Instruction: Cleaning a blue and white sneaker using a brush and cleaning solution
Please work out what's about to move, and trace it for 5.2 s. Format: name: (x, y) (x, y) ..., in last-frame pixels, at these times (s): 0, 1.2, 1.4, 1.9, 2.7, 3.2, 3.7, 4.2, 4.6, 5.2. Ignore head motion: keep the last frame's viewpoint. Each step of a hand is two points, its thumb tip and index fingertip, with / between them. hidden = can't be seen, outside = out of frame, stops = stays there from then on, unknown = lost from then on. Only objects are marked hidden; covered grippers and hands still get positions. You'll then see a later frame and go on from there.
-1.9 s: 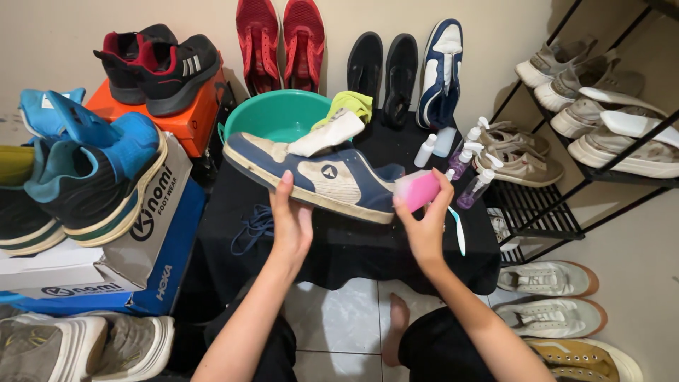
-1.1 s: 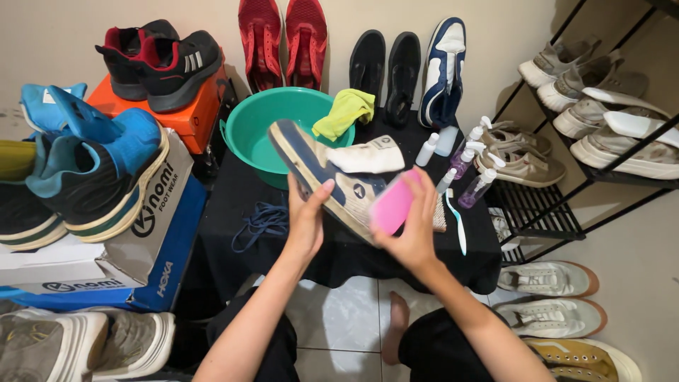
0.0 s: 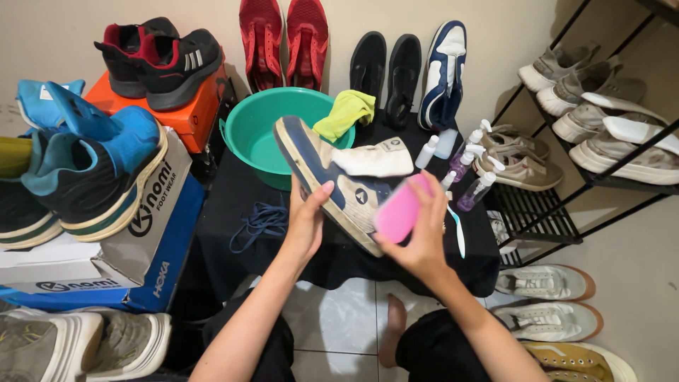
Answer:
blue and off-white sneaker with maroon heel: (342, 188) (377, 239) (377, 233) (377, 202) (375, 192) (347, 170) stops
pink scrub brush: (402, 208) (443, 233) (446, 205) (427, 160) (421, 143) (389, 189) (386, 191) (385, 195) (394, 193) (396, 190)
left hand: (334, 185)/(311, 156) (337, 187)/(351, 208) (330, 187)/(360, 216) (305, 187)/(309, 181) (364, 209)/(345, 171) (347, 182)/(313, 156) (344, 182)/(310, 161) (349, 183)/(315, 161) (338, 177)/(304, 158) (349, 181)/(312, 160)
right hand: (372, 231)/(416, 176) (504, 228)/(410, 217) (511, 207)/(417, 187) (476, 160)/(422, 141) (462, 141)/(414, 129) (358, 209)/(397, 166) (356, 208)/(392, 172) (355, 215)/(393, 178) (366, 211)/(400, 172) (365, 211)/(399, 170)

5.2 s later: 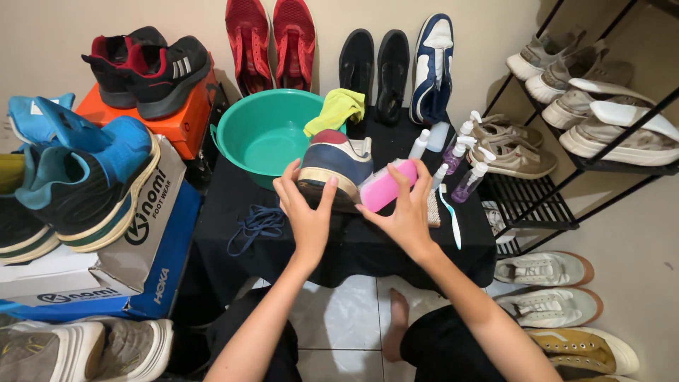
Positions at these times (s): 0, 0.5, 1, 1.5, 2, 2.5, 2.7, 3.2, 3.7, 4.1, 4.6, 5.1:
blue and off-white sneaker with maroon heel: (334, 169) (332, 168) (332, 169) (335, 170) (342, 169) (338, 173) (347, 175) (349, 190) (349, 187) (345, 194) (337, 192) (336, 192)
pink scrub brush: (387, 186) (384, 185) (382, 188) (381, 191) (402, 189) (394, 199) (388, 203) (395, 194) (387, 192) (384, 195) (390, 190) (382, 197)
left hand: (338, 179)/(301, 160) (337, 177)/(301, 159) (337, 179)/(297, 159) (337, 179)/(303, 155) (335, 177)/(305, 151) (354, 188)/(304, 164) (331, 189)/(311, 148) (370, 201)/(335, 159) (363, 191)/(341, 160) (365, 228)/(360, 171) (353, 216)/(319, 165) (346, 225)/(329, 170)
right hand: (358, 208)/(390, 165) (355, 208)/(385, 165) (356, 211)/(382, 170) (359, 216)/(385, 173) (380, 208)/(409, 166) (377, 224)/(391, 177) (372, 229)/(384, 184) (379, 212)/(394, 174) (363, 212)/(391, 162) (367, 216)/(388, 157) (384, 199)/(389, 168) (362, 223)/(384, 171)

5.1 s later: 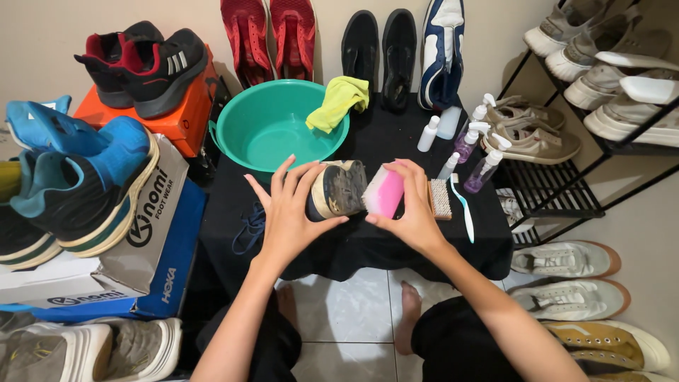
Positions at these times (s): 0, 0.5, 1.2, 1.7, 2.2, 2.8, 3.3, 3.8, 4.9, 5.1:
blue and off-white sneaker with maroon heel: (334, 189) (332, 187) (333, 190) (340, 198) (338, 195) (335, 197) (330, 204) (319, 222) (309, 221) (313, 220)
pink scrub brush: (384, 192) (368, 210) (369, 213) (382, 195) (370, 199) (370, 190) (388, 175) (378, 181) (345, 212) (355, 205)
left hand: (346, 222)/(326, 165) (346, 214)/(316, 161) (350, 219)/(325, 165) (363, 235)/(360, 183) (357, 227)/(346, 175) (348, 231)/(338, 179) (348, 228)/(313, 182) (330, 257)/(289, 209) (325, 247)/(291, 204) (327, 249)/(292, 203)
right hand: (363, 220)/(386, 164) (352, 252)/(345, 201) (353, 258)/(346, 196) (363, 221)/(387, 169) (380, 220)/(373, 166) (370, 185)/(378, 161) (402, 159)/(390, 159) (405, 165)/(380, 164) (335, 221)/(347, 189) (345, 209)/(359, 183)

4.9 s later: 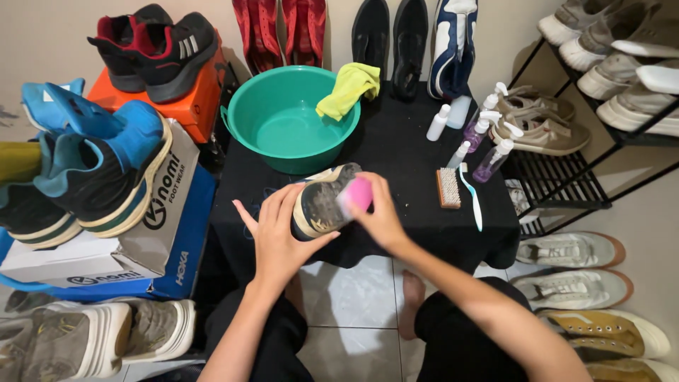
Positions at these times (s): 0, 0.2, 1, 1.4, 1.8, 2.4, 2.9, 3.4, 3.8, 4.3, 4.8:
blue and off-white sneaker with maroon heel: (321, 204) (326, 203) (322, 206) (333, 208) (336, 205) (336, 204) (334, 201) (335, 201) (327, 204) (333, 201) (332, 201)
pink scrub brush: (355, 197) (365, 191) (346, 199) (366, 186) (368, 188) (372, 192) (374, 199) (366, 193) (350, 196) (386, 161) (372, 175)
left hand: (337, 231)/(304, 187) (338, 232)/(306, 186) (344, 237)/(315, 188) (345, 243)/(322, 192) (343, 241)/(320, 192) (344, 239)/(317, 190) (338, 236)/(311, 186) stops
right hand: (345, 206)/(357, 175) (355, 194)/(369, 169) (336, 222)/(348, 174) (373, 184)/(372, 162) (357, 189)/(370, 172) (363, 192)/(376, 176) (365, 195)/(377, 186) (355, 195)/(371, 174) (337, 213)/(353, 172) (390, 155)/(387, 149) (363, 173)/(375, 159)

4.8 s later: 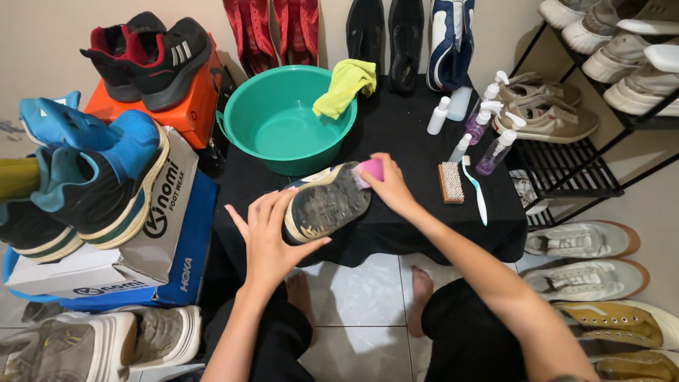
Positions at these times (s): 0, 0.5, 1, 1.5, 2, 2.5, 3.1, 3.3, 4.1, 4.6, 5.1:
pink scrub brush: (368, 173) (354, 179) (357, 183) (355, 196) (350, 201) (341, 198) (337, 191) (367, 172) (349, 209) (343, 214) (357, 200)
right hand: (359, 171)/(371, 156) (339, 181)/(358, 159) (347, 187)/(363, 166) (342, 205)/(355, 175) (341, 209)/(353, 173) (326, 219)/(340, 175) (326, 230)/(330, 168) (360, 169)/(371, 161) (333, 229)/(346, 186) (327, 244)/(341, 190) (339, 216)/(359, 178)

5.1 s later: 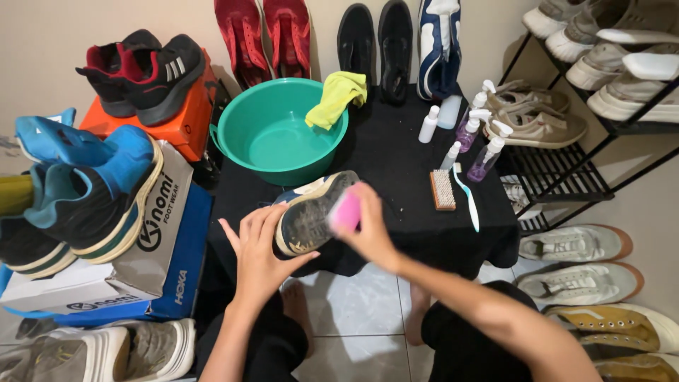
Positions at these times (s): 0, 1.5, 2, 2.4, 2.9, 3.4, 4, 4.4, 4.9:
blue and off-white sneaker with maroon heel: (312, 215) (316, 214) (320, 215) (322, 217) (320, 217) (319, 218) (318, 218) (323, 217) (326, 218)
pink scrub brush: (346, 211) (360, 169) (358, 174) (368, 166) (371, 169) (369, 169) (358, 178) (370, 173) (370, 177)
left hand: (318, 253)/(288, 207) (322, 260)/(306, 213) (322, 273)/(326, 226) (320, 281)/(334, 233) (320, 277)/(328, 232) (317, 284)/(332, 236) (324, 280)/(333, 237) (324, 283)/(335, 235) (327, 284)/(338, 237)
right hand: (328, 228)/(348, 189) (357, 175)/(364, 152) (348, 187)/(358, 152) (353, 177)/(368, 149) (356, 189)/(362, 155) (356, 187)/(362, 155) (349, 200)/(351, 158) (359, 187)/(367, 156) (359, 189)/(368, 158)

